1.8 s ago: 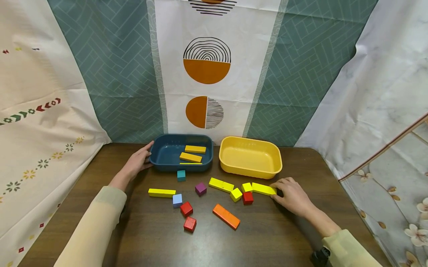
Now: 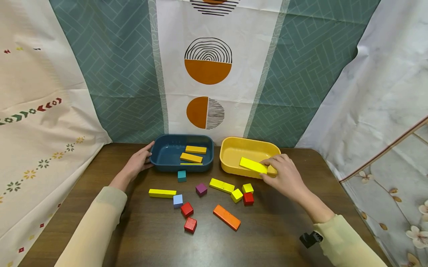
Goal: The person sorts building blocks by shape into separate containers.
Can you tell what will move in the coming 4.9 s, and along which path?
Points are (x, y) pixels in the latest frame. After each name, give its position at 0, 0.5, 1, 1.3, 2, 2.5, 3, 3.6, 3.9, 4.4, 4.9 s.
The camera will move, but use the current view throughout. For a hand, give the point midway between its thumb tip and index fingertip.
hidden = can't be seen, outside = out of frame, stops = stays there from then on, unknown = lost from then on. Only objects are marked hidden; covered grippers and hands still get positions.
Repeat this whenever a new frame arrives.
long yellow block: (253, 165) (241, 155) (229, 146) (224, 144) (211, 142) (200, 143) (193, 146) (195, 160) stops
right hand: (260, 171) (247, 159) (235, 150) (229, 147) (217, 145) (206, 145) (198, 146) (206, 139) (213, 139) (227, 149) (233, 166)

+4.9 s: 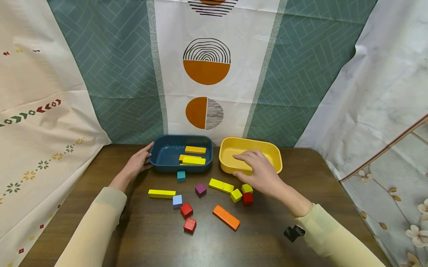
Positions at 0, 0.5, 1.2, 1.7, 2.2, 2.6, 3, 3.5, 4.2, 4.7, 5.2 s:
long orange block: (227, 218) (227, 218) (227, 218) (227, 218) (227, 218) (227, 217) (227, 217) (226, 217) (226, 211) (227, 193) (224, 176)
right hand: (232, 166) (239, 186) (233, 212) (229, 222) (230, 224) (231, 225) (231, 226) (231, 226) (232, 214) (234, 195) (230, 180)

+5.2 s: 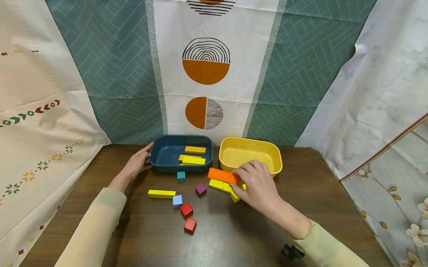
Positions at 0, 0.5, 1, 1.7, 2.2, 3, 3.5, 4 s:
long orange block: (224, 177) (219, 159) (213, 146) (206, 141) (202, 143) (197, 149) (198, 154) (198, 154)
right hand: (230, 180) (225, 164) (219, 153) (210, 146) (207, 148) (202, 154) (203, 145) (209, 142)

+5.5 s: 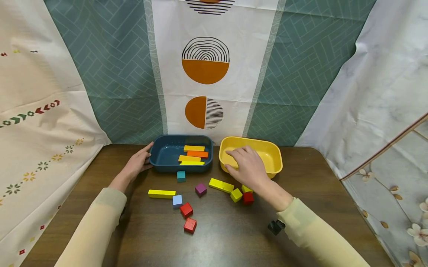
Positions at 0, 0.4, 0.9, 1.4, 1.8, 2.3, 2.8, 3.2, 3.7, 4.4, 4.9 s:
long yellow block: (221, 185) (221, 185) (221, 185) (221, 185) (221, 185) (221, 185) (221, 186) (221, 186) (221, 186) (218, 180) (221, 170)
right hand: (224, 160) (225, 165) (223, 173) (221, 182) (219, 186) (220, 188) (221, 187) (222, 186) (222, 187) (219, 180) (221, 172)

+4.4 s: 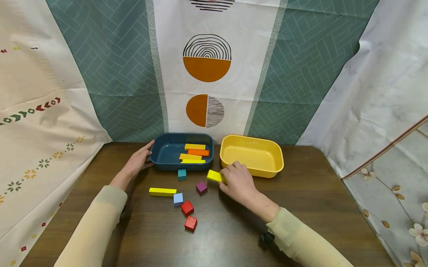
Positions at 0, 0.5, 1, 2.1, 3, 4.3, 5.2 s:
long yellow block: (219, 179) (222, 168) (221, 162) (210, 145) (202, 143) (193, 145) (194, 150)
right hand: (220, 179) (222, 171) (222, 165) (211, 147) (203, 144) (194, 148) (197, 141)

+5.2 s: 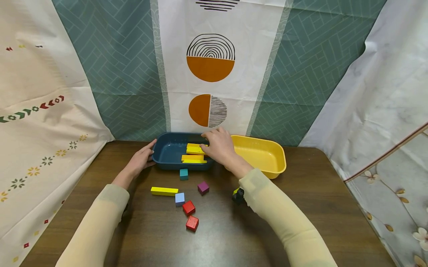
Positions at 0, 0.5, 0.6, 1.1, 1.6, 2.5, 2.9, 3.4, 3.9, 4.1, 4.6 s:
right hand: (199, 141) (198, 141) (197, 142) (192, 150) (187, 160) (176, 183) (172, 188) (170, 190) (168, 191) stops

